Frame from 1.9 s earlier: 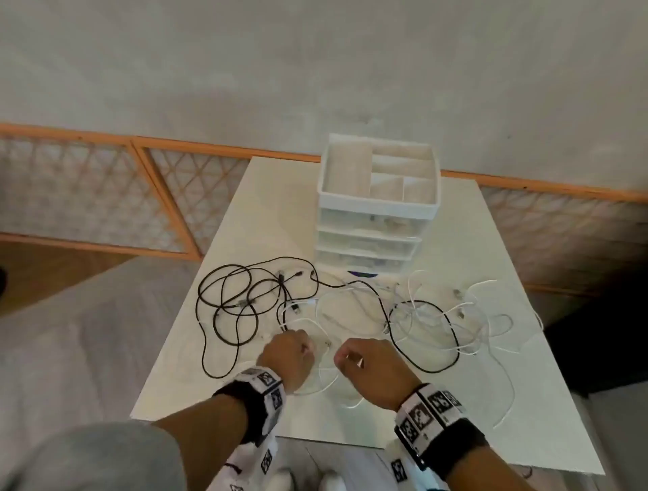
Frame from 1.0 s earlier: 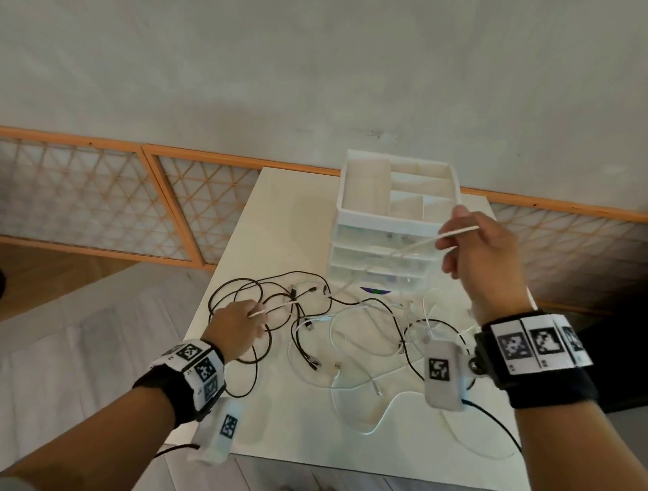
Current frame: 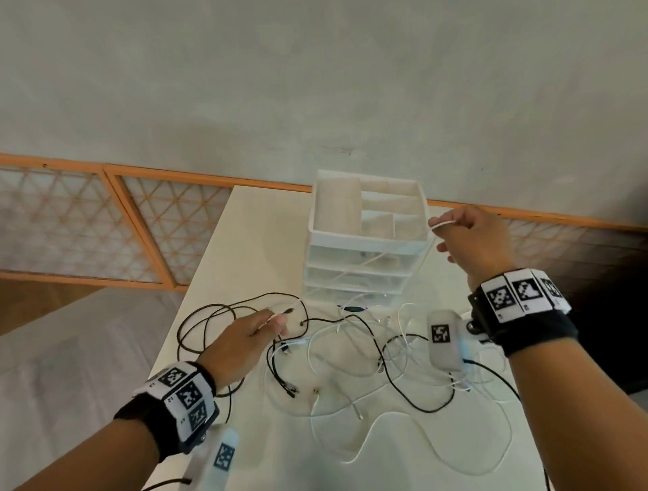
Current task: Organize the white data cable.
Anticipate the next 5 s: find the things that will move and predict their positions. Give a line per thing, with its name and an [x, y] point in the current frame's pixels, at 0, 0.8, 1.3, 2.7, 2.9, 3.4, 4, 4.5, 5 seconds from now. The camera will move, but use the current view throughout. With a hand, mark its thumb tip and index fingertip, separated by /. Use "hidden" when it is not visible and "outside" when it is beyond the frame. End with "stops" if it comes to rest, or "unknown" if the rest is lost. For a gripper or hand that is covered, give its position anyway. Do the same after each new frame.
white data cable bunch: [359, 267] [449, 243] [449, 299] [380, 306] [364, 297] [364, 303] [386, 226] [358, 234] [341, 200]
left hand: [282, 313]/[285, 338] [247, 294]/[265, 299] [355, 297]/[344, 313] [273, 293]/[284, 298] [300, 285]/[301, 298] [304, 302]/[314, 312] [369, 228]/[383, 251] [276, 237]/[285, 256] [250, 280]/[256, 298]
right hand: [430, 219]/[434, 224] [478, 174]/[453, 194] [531, 134]/[489, 156] [466, 350]/[473, 335] [453, 367]/[447, 355] [441, 339]/[441, 349] [404, 215]/[395, 221] [423, 218]/[436, 229] [433, 197]/[439, 197]

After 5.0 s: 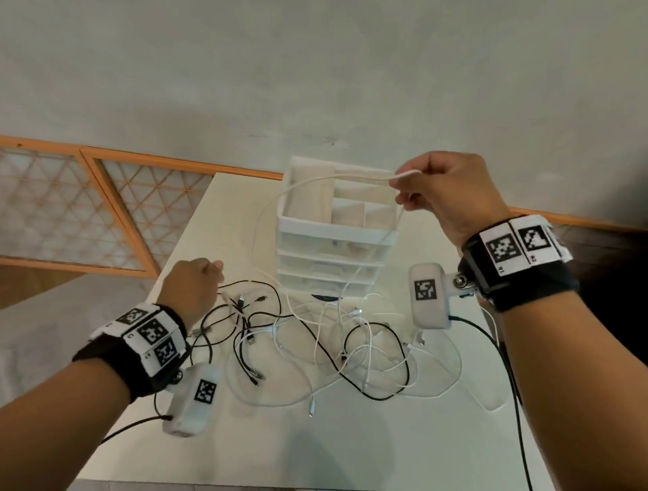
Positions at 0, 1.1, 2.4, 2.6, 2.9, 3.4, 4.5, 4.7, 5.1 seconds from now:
white data cable bunch: [304, 184] [359, 253] [344, 264] [337, 272] [336, 279] [332, 278] [329, 259] [340, 271] [294, 263]
left hand: [213, 263]/[220, 283] [287, 305]/[293, 322] [301, 275]/[313, 290] [298, 287]/[309, 301] [291, 295]/[304, 305] [285, 292]/[298, 302] [268, 237]/[274, 247] [329, 226]/[340, 248] [244, 248]/[254, 257]
right hand: [393, 183]/[399, 183] [471, 174]/[463, 161] [419, 330]/[404, 326] [418, 329]/[410, 332] [411, 336]/[409, 324] [432, 339]/[420, 339] [394, 272]/[391, 267] [344, 260]/[338, 259] [334, 254]/[324, 251]

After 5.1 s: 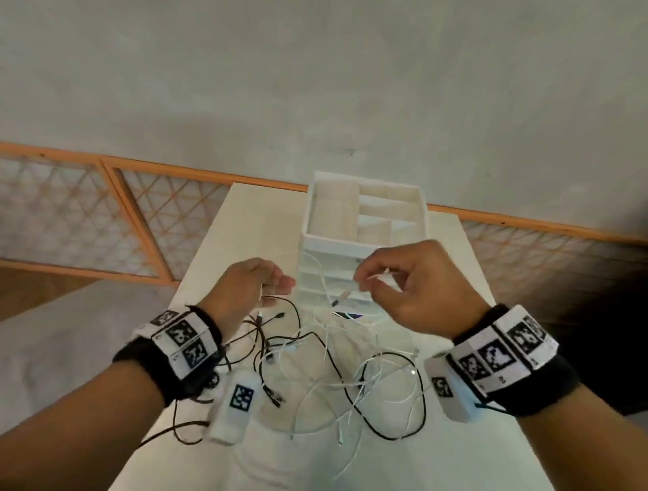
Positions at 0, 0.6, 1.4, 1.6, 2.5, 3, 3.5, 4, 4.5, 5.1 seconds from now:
white data cable bunch: [324, 289] [290, 237] [377, 269] [369, 245] [365, 258] [394, 271] [356, 291] [363, 288] [343, 277] [348, 247]
left hand: [270, 269]/[281, 280] [227, 192]/[214, 208] [310, 317]/[313, 331] [346, 232]/[348, 243] [310, 230]/[306, 259] [348, 285]/[332, 311] [309, 299]/[301, 317] [338, 253]/[347, 272] [343, 272]/[362, 278] [288, 218]/[279, 237]
right hand: [370, 281]/[359, 279] [432, 310]/[437, 342] [463, 180]/[491, 164] [416, 196]/[406, 194] [471, 268]/[469, 235] [455, 248]/[463, 259] [403, 374]/[401, 368] [392, 255]/[380, 253] [366, 268]/[351, 246] [444, 305]/[429, 298]

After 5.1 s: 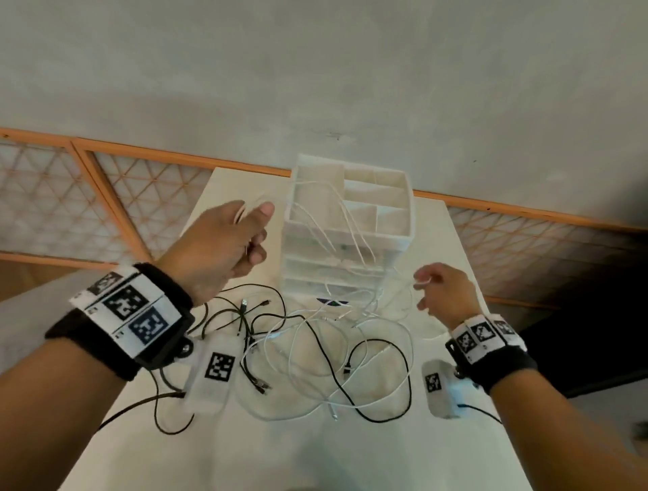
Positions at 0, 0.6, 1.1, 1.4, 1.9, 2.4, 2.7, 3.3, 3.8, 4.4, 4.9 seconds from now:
white data cable bunch: [329, 233] [329, 278] [339, 263] [369, 261] [356, 293] [369, 232] [354, 246] [365, 246] [340, 270] [345, 257] [322, 251]
left hand: [266, 202]/[257, 222] [254, 269]/[242, 291] [361, 260]/[347, 286] [311, 264]/[294, 296] [279, 294]/[276, 318] [316, 195]/[328, 215] [294, 207]/[300, 229] [345, 265]/[344, 284] [296, 288]/[293, 304] [254, 250]/[264, 265] [251, 196]/[257, 220]
right hand: [428, 291]/[413, 284] [466, 171]/[474, 167] [330, 294]/[332, 279] [439, 254]/[434, 260] [391, 337]/[405, 314] [366, 335]/[372, 343] [346, 351]/[345, 353] [413, 194]/[422, 185] [492, 181]/[515, 168] [493, 166]/[486, 195] [433, 301]/[437, 271]

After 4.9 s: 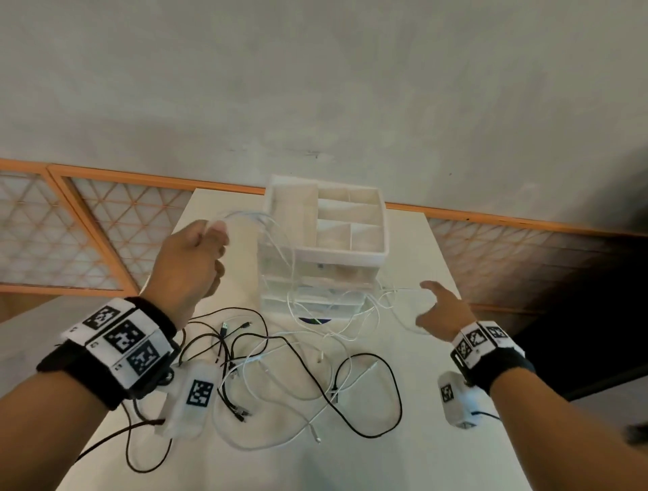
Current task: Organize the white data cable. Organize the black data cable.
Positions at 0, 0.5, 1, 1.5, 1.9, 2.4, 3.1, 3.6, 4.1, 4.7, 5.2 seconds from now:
white data cable bunch: [294, 273] [354, 215] [330, 258] [347, 261] [346, 277] [315, 322] [327, 301] [306, 307] [346, 303] [318, 322] [306, 318]
black data cable: [334, 405] [334, 405] [334, 405] [334, 405] [334, 405] [334, 405] [321, 250] [350, 249] [340, 255] [338, 230] [353, 281]
left hand: [219, 221]/[226, 245] [268, 148]/[271, 187] [230, 239]/[224, 265] [334, 253]/[329, 278] [257, 240]/[241, 276] [261, 311]/[257, 334] [294, 280]/[305, 295] [247, 289]/[255, 302] [324, 294]/[330, 303] [234, 282]/[239, 300] [232, 283]/[239, 300]
right hand: [412, 316]/[415, 285] [380, 313]/[394, 324] [422, 281]/[455, 254] [341, 300]/[335, 261] [431, 310]/[431, 305] [340, 370]/[348, 374] [344, 234]/[339, 238] [433, 216]/[431, 218] [374, 224]/[384, 215] [407, 254]/[417, 245] [472, 247]/[449, 271]

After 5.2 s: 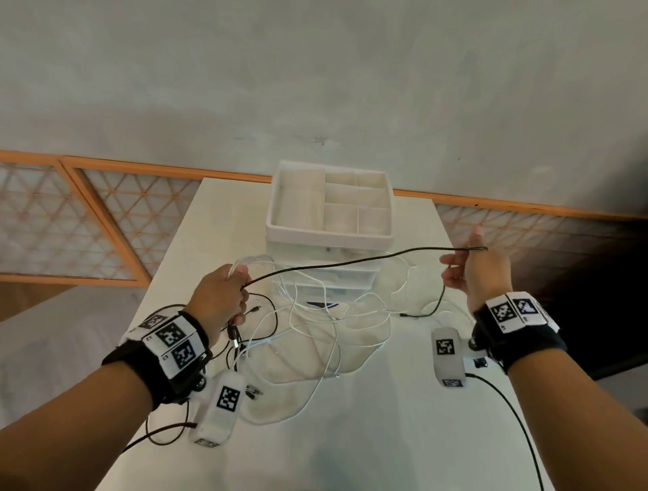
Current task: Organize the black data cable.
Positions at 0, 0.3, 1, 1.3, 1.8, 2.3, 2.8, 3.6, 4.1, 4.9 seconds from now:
white data cable bunch: [314, 299] [318, 297] [311, 290] [310, 285] [324, 283] [317, 266] [338, 297] [327, 300] [334, 270] [341, 295]
black data cable: [359, 260] [363, 267] [378, 254] [345, 289] [323, 271] [313, 261] [342, 281] [330, 288] [338, 259] [351, 287]
left hand: [242, 266]/[248, 282] [237, 259]/[242, 275] [245, 263]/[252, 278] [261, 257]/[267, 274] [303, 263]/[303, 284] [333, 272]/[327, 283] [248, 325]/[251, 347] [278, 294]/[268, 310] [292, 235]/[301, 252] [274, 295]/[268, 315]
right hand: [478, 227]/[456, 252] [483, 220]/[464, 240] [503, 190]/[472, 233] [427, 319]/[426, 277] [332, 267]/[335, 272] [306, 292]/[310, 282] [393, 284]/[405, 266] [371, 249]/[372, 254] [355, 246]/[357, 247] [451, 165]/[451, 186]

